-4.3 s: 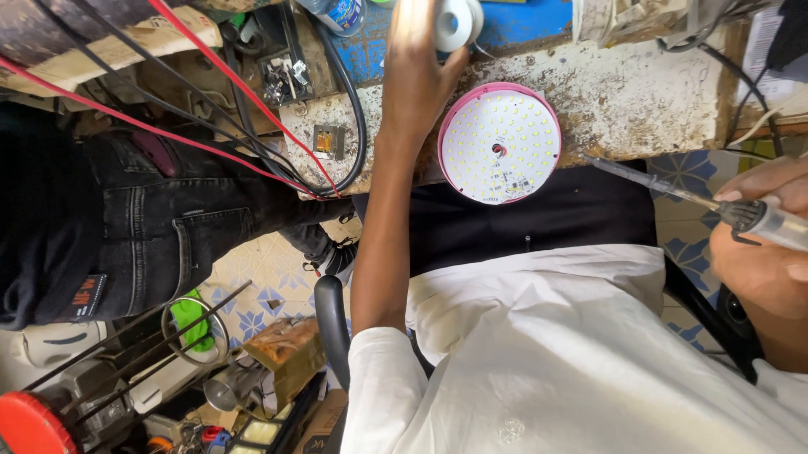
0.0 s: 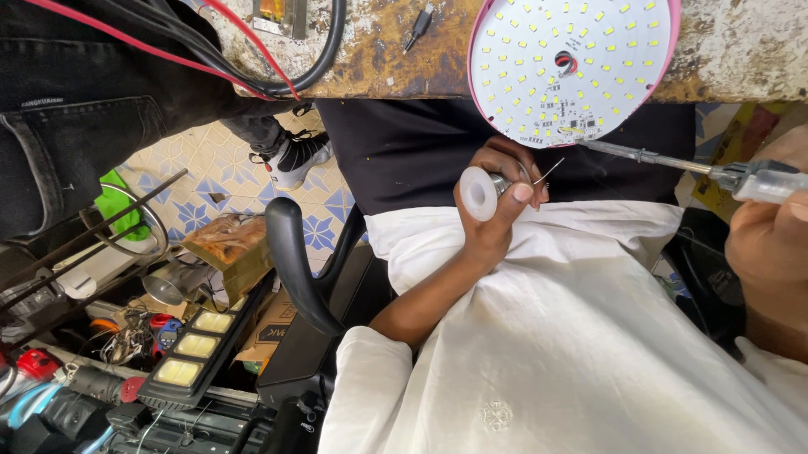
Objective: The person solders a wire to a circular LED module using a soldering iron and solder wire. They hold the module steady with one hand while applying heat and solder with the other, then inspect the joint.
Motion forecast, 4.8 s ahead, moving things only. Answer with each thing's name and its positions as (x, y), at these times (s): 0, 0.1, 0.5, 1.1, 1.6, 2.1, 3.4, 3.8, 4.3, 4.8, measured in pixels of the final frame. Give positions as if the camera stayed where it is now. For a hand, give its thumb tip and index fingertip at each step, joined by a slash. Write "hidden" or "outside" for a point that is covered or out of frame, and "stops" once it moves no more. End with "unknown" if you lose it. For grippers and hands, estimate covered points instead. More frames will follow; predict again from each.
soldering iron with clear handle: (717, 173) (718, 169) (719, 166) (717, 167) (729, 161) (728, 165) (729, 159) (725, 158) (722, 155) (720, 153)
right hand: (784, 191)/(786, 186) (774, 193)/(771, 181) (782, 184)/(776, 202) (790, 193)/(747, 185) (801, 185)/(771, 187) (805, 177)/(774, 193) (801, 175)/(764, 172) (795, 179)/(761, 170) (791, 184)/(760, 167) (799, 172)/(783, 163)

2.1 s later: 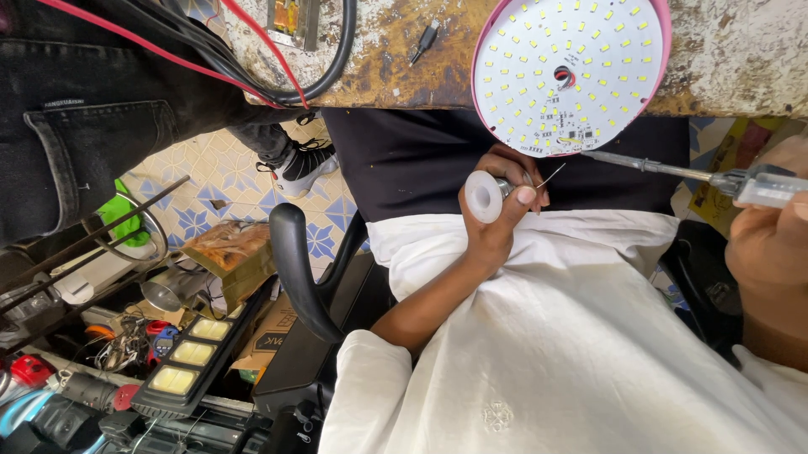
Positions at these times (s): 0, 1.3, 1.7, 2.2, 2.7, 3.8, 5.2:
right hand: (790, 192)/(762, 206) (787, 190)/(753, 188) (782, 193)/(750, 185) (777, 198)/(748, 181) (784, 186)/(769, 178) (785, 192)/(751, 175) (780, 183)/(793, 162)

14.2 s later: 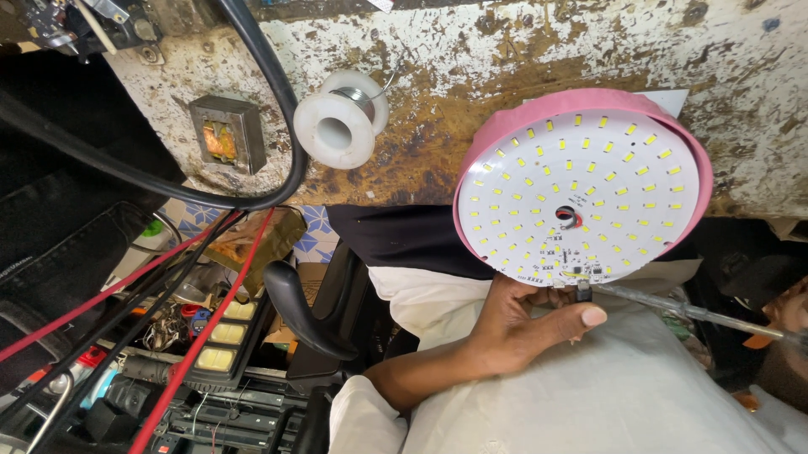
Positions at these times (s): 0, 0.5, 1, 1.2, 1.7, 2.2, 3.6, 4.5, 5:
soldering iron with clear handle: hidden hidden (781, 297) (687, 308) (650, 303) (649, 296) (675, 252) (701, 276) (696, 279)
small black capacitor: (583, 294) (581, 293) (596, 350) (605, 357) (612, 363) (617, 365) (637, 352) (633, 347) (628, 346)
left hand: (600, 315)/(583, 318) (598, 314)/(577, 318) (617, 371)/(587, 352) (621, 382)/(592, 359) (623, 397)/(593, 370) (618, 373)/(580, 366) (635, 373)/(613, 358) (616, 355)/(611, 340) (592, 363)/(609, 347)

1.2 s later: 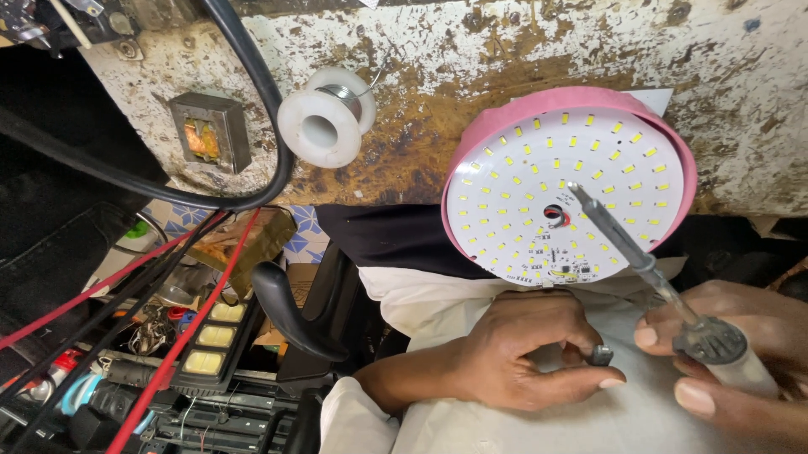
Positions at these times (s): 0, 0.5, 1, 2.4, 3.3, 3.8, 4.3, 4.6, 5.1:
soldering iron with clear handle: (679, 306) (643, 302) (642, 294) (665, 252) (691, 274) (687, 278) (685, 293) (683, 302) (671, 296)
small black capacitor: (601, 356) (608, 362) (612, 364) (630, 350) (626, 346) (622, 344) (617, 343) (613, 340) (607, 346)
left hand: (617, 380)/(589, 358) (620, 395)/(589, 369) (615, 372)/(576, 365) (631, 371)/(609, 357) (612, 354)/(608, 339) (588, 362)/(606, 346) (582, 366)/(611, 346) (583, 360)/(599, 343) (587, 348)/(577, 339)
right hand: (689, 396)/(642, 340) (658, 388)/(655, 382) (656, 380)/(624, 352) (704, 341)/(648, 332) (703, 366)/(645, 333) (699, 372)/(646, 345) (689, 381)/(634, 352) (654, 381)/(630, 348) (655, 380)/(631, 345)

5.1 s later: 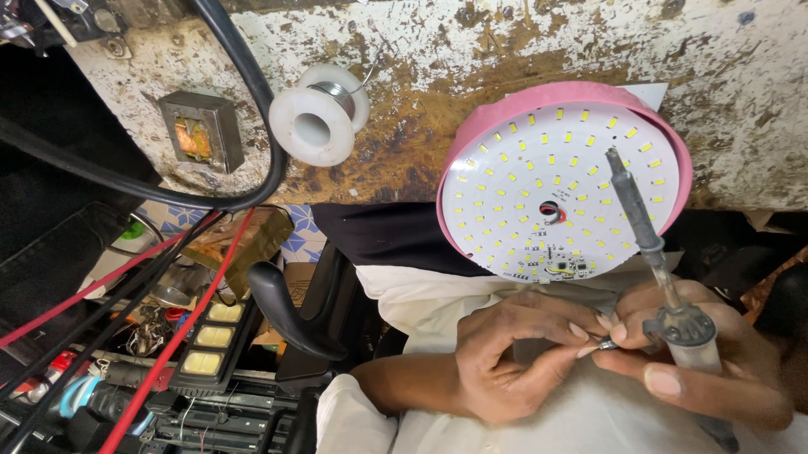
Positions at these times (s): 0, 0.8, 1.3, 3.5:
soldering iron with clear handle: (670, 293) (668, 300) (657, 317) (759, 182)
small black capacitor: (607, 344) (607, 346) (602, 352) (567, 288)
left hand: (589, 347)/(579, 338) (594, 349)/(597, 332) (587, 350)/(592, 342) (572, 311)/(577, 310)
right hand: (656, 377)/(631, 342) (650, 379)/(623, 344) (651, 390)/(618, 347) (748, 304)/(727, 296)

